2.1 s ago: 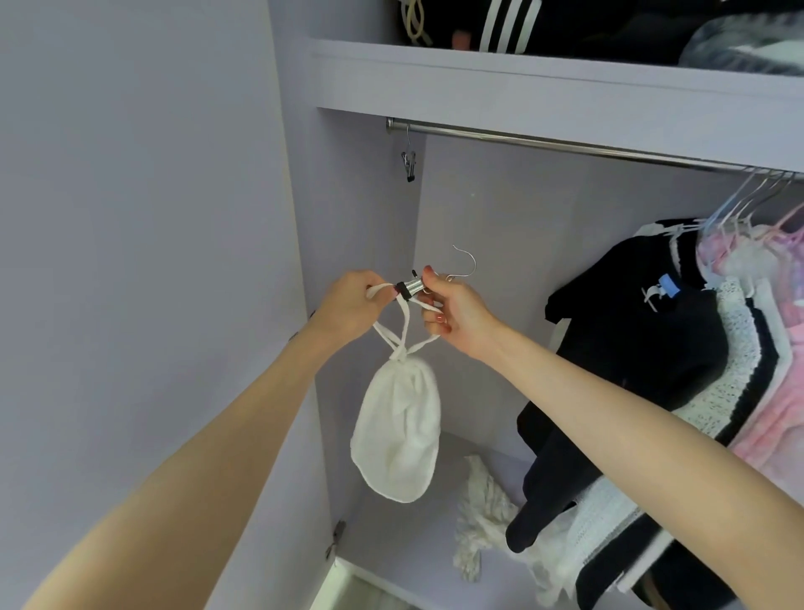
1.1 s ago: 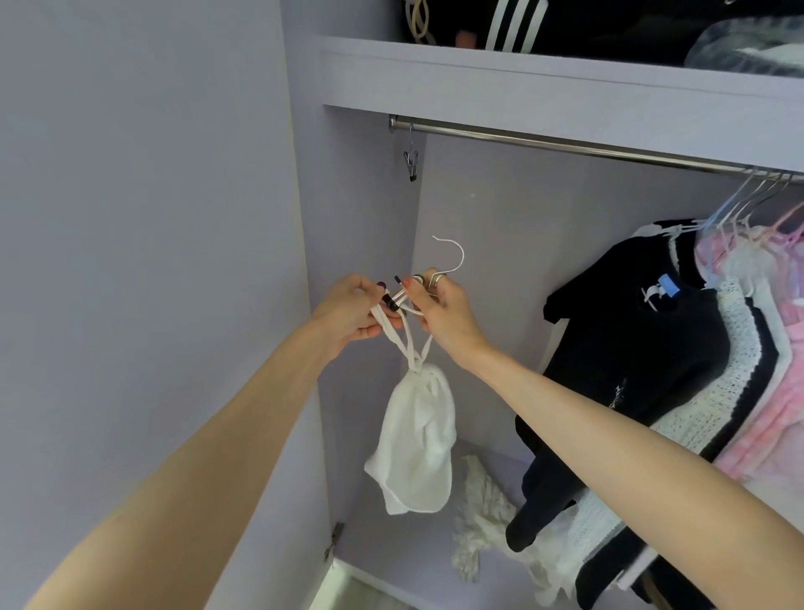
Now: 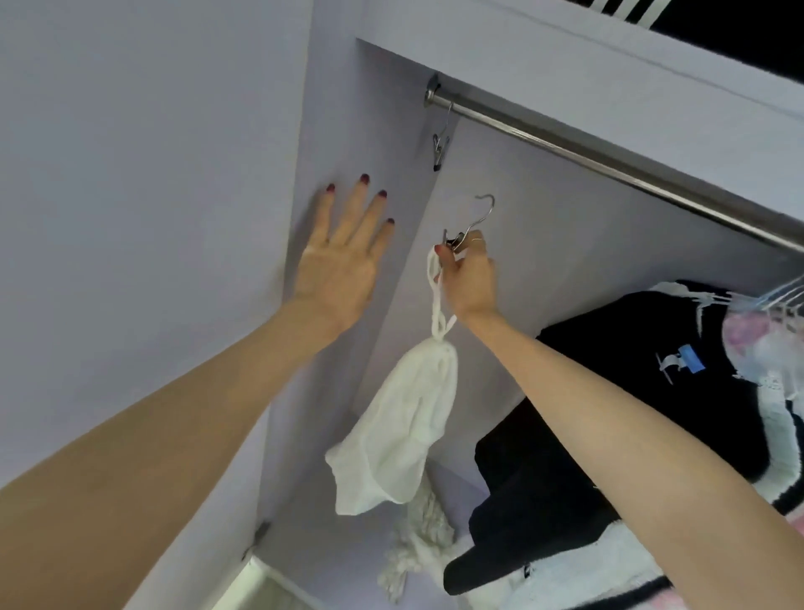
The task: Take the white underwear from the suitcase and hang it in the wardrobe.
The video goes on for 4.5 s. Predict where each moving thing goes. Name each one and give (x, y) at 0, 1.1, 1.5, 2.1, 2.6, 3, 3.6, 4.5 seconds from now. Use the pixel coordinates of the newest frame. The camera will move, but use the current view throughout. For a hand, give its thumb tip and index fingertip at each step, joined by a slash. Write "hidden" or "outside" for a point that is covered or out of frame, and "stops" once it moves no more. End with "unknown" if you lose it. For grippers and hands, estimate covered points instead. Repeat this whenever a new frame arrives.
white thin-strap bra: (396, 425) (423, 350) (431, 315) stops
metal clip hook: (460, 238) (508, 177) stops
left hand: (365, 265)/(387, 209) (351, 251)/(360, 192) (402, 295)/(401, 263) (637, 586)/(628, 573) outside unknown
right hand: (443, 246)/(452, 250) (499, 189)/(513, 193) (497, 280)/(510, 270) outside outside unknown

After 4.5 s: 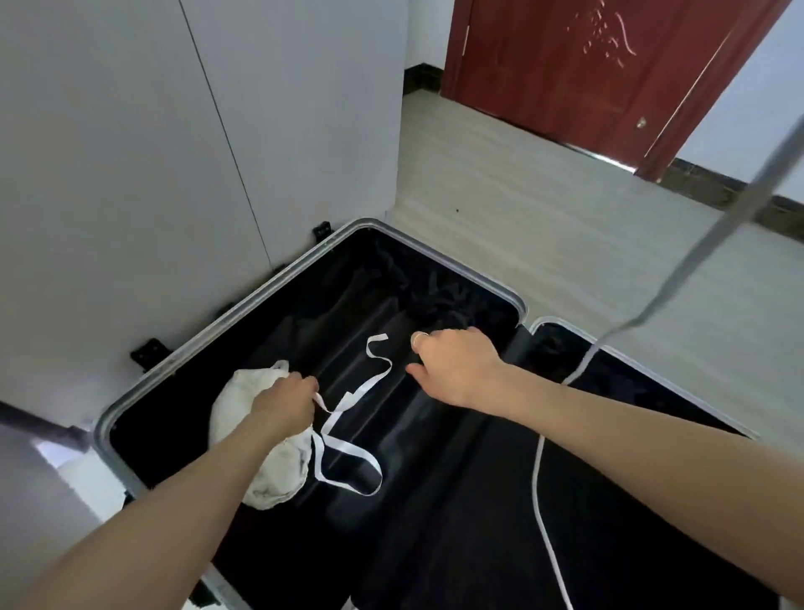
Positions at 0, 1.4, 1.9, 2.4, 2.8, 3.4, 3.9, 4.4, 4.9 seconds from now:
left hand: (306, 394)/(314, 384) outside unknown
right hand: (406, 355)/(418, 341) outside unknown

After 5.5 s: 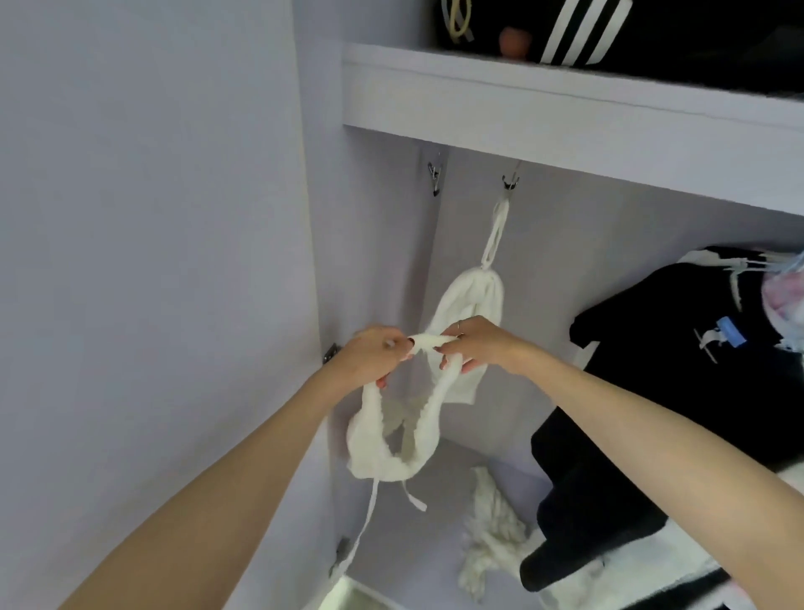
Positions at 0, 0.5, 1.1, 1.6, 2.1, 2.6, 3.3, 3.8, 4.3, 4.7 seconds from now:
white lace halter bra: (392, 440) (368, 427) (381, 412) (376, 430) (384, 472) (397, 514) (398, 498) (411, 515) (508, 418) (529, 346)
metal clip hook: (435, 176) (435, 176) (441, 169) (439, 229) (444, 348) (445, 366) (430, 401) (440, 410) (542, 274) (558, 201)
left hand: (408, 340)/(411, 359) (388, 297)/(395, 311) (384, 288)/(391, 301) (402, 308)/(410, 315) (421, 343)/(429, 353) (409, 378)/(414, 391) (389, 372)/(395, 379) (405, 375)/(409, 386) (399, 322)/(400, 274) (381, 293)/(379, 237)
right hand: (441, 350)/(434, 348) (425, 198)/(445, 182) (426, 170)/(429, 176) (418, 231)/(424, 238) (429, 332)/(416, 346) (454, 344)/(442, 362) (436, 375)/(429, 392) (435, 396)/(447, 414) (522, 274)/(534, 283) (547, 206)/(561, 208)

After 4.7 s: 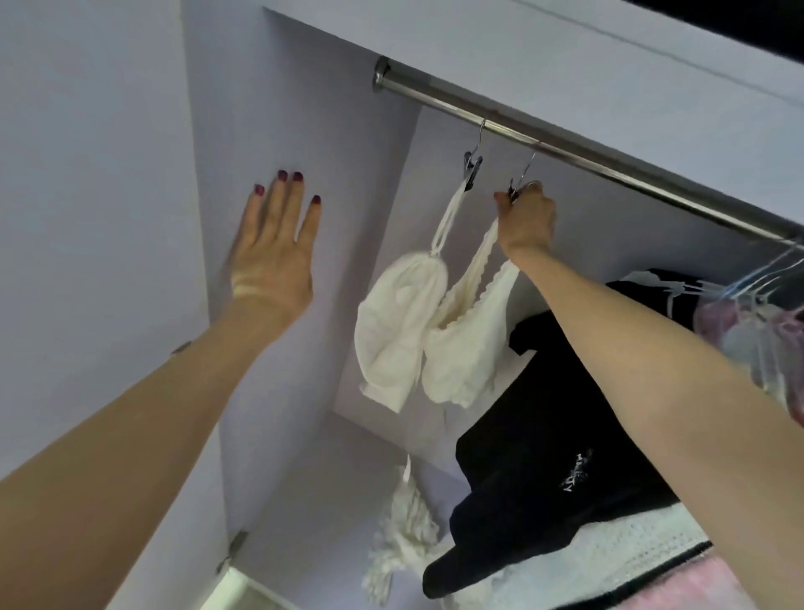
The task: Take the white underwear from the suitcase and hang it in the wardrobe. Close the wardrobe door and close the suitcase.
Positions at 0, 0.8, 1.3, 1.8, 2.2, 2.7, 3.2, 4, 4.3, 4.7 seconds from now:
white lace halter bra: (467, 346) (433, 361) (433, 361) (433, 361) (433, 361) (433, 361) hidden hidden hidden hidden
wardrobe door with black handle: (94, 239) (94, 239) (94, 239) (94, 239) (60, 66) (289, 118) (430, 104) outside hidden hidden
left hand: (305, 254)/(309, 184) (307, 271)/(308, 226) (142, 306)/(196, 256) unknown
right hand: (505, 191)/(520, 197) (463, 244)/(479, 241) (371, 345)/(386, 320) unknown

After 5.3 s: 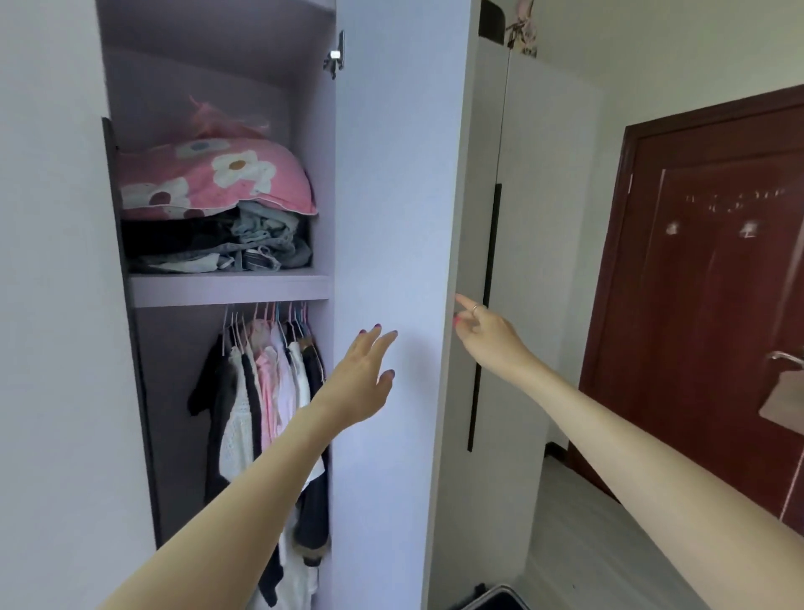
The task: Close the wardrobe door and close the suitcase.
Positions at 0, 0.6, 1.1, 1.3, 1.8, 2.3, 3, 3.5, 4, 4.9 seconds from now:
plain light wardrobe door: (396, 296) (339, 320) (258, 284) (257, 274) (264, 278) outside stops
white suitcase with black lining: (494, 599) (494, 599) (494, 599) (494, 599) (494, 599) (494, 599) (494, 599) (494, 599) outside outside
left hand: (389, 366)/(393, 325) (340, 379)/(282, 323) (157, 358)/(90, 318) (148, 343)/(81, 304) (150, 338)/(96, 298) (148, 331)/(136, 300) (373, 484)/(375, 466) (390, 595)/(391, 579) outside outside
right hand: (459, 318)/(456, 293) (359, 325)/(342, 304) (204, 324)/(183, 271) (198, 337)/(172, 275) (195, 327)/(178, 275) (199, 317)/(188, 285) (418, 488)/(407, 465) (451, 553)/(440, 533) outside/(445, 603) outside/(433, 607)

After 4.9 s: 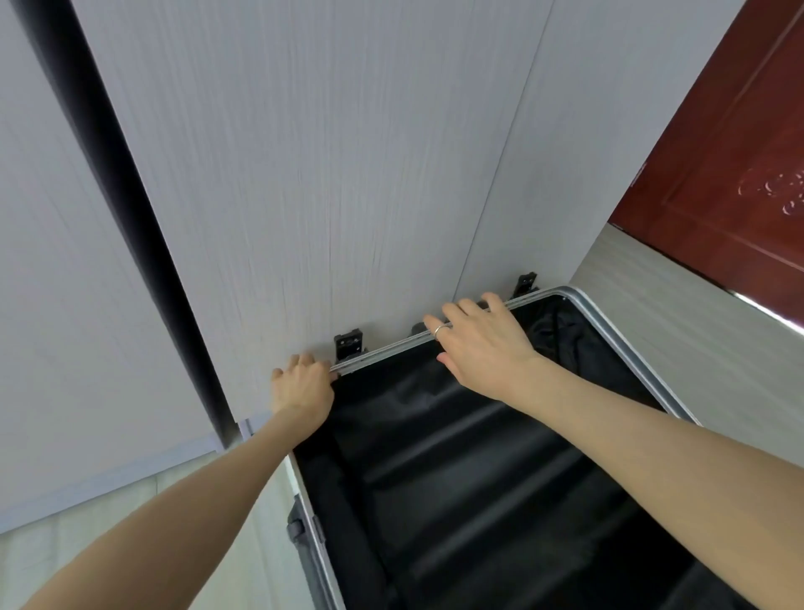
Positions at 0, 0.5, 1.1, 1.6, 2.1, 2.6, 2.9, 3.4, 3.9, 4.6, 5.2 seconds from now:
white suitcase with black lining: (484, 472) (566, 421) (738, 351) outside outside outside outside outside outside outside outside
left hand: (329, 365)/(324, 364) (385, 241)/(382, 239) (467, 184)/(491, 170) (540, 217)/(559, 191) (507, 238)/(536, 209) (527, 231)/(572, 200) (645, 216)/(702, 150) (678, 298)/(753, 232) (641, 303)/(605, 316) (516, 368)/(518, 368) (464, 444)/(479, 448)
right hand: (432, 343)/(424, 304) (479, 272)/(473, 213) (641, 173)/(627, 155) (683, 206)/(705, 161) (696, 204)/(668, 188) (771, 207)/(753, 178) outside outside outside (644, 537)/(646, 416) (579, 521)/(591, 419)

